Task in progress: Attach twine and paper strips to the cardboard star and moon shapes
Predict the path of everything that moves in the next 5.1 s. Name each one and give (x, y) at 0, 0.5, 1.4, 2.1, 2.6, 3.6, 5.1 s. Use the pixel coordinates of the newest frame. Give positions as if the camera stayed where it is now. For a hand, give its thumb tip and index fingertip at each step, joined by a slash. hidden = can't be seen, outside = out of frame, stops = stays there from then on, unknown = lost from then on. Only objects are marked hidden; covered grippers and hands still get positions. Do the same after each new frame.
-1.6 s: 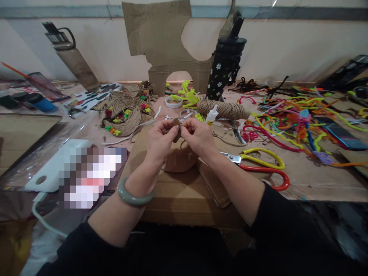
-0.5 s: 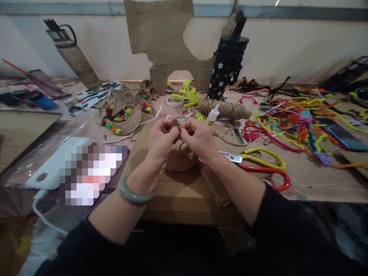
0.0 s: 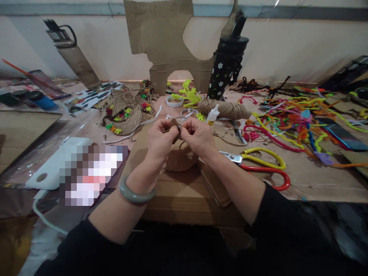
right hand: (180, 130)/(182, 133) (180, 129)/(181, 132) (181, 127)/(182, 132) (187, 119)/(186, 115) (185, 121)/(183, 118) (181, 126)/(179, 129) (183, 127)/(183, 132)

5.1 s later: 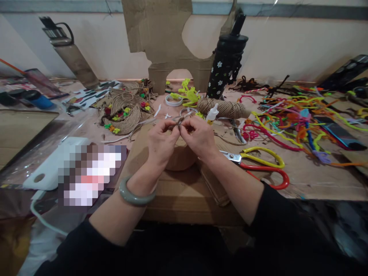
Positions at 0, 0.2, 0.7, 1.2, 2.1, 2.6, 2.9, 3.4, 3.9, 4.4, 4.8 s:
cardboard star with twine and white paper: (177, 124) (177, 124) (177, 124) (177, 124) (179, 126) (180, 127) (177, 125) (175, 118) (174, 120) (177, 117) (177, 119)
left hand: (177, 127)/(178, 125) (178, 127)/(178, 126) (178, 127)/(178, 125) (178, 127)/(178, 126) (177, 126)/(174, 125) (180, 127)/(177, 125) (178, 123)/(172, 119) (184, 122)/(175, 118) (184, 126)/(179, 123) (189, 126)/(185, 120) (187, 128)/(183, 123)
right hand: (182, 126)/(183, 132) (183, 127)/(184, 132) (182, 127)/(183, 132) (183, 127)/(185, 132) (187, 121)/(187, 125) (184, 122)/(181, 120) (181, 124)/(183, 121) (182, 124)/(187, 120) (182, 123)/(183, 123) (182, 122)/(188, 121) (182, 125)/(183, 117)

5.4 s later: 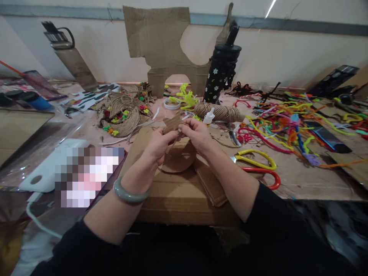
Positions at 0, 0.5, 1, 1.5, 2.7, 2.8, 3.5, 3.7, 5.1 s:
left hand: (183, 134)/(182, 129) (182, 132)/(179, 129) (181, 132)/(181, 129) (181, 129)/(178, 127) (184, 131)/(180, 129) (183, 131)/(180, 129) (180, 128)/(177, 129) (182, 130)/(177, 129) (178, 127)/(174, 125)
right hand: (178, 125)/(180, 128) (176, 130)/(177, 124) (178, 125)/(179, 125) (178, 123)/(178, 124) (179, 126)/(182, 120) (178, 126)/(181, 120) (179, 126)/(179, 119) (178, 126)/(179, 118) (182, 122)/(181, 127)

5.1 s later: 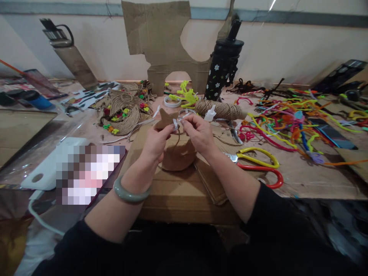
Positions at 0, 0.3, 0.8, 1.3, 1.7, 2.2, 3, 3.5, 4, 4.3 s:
cardboard star with twine and white paper: (169, 120) (170, 123) (175, 122) (179, 118) (177, 116) (176, 118) (173, 118) stops
left hand: (178, 125)/(175, 123) (179, 126)/(178, 123) (181, 132)/(179, 125) (169, 121)/(162, 116) (172, 126)/(174, 128) stops
right hand: (182, 120)/(181, 125) (178, 124)/(179, 129) (180, 119)/(182, 125) (179, 127)/(179, 129) (177, 127)/(177, 128) (176, 128)/(176, 129) (176, 128)/(174, 129) stops

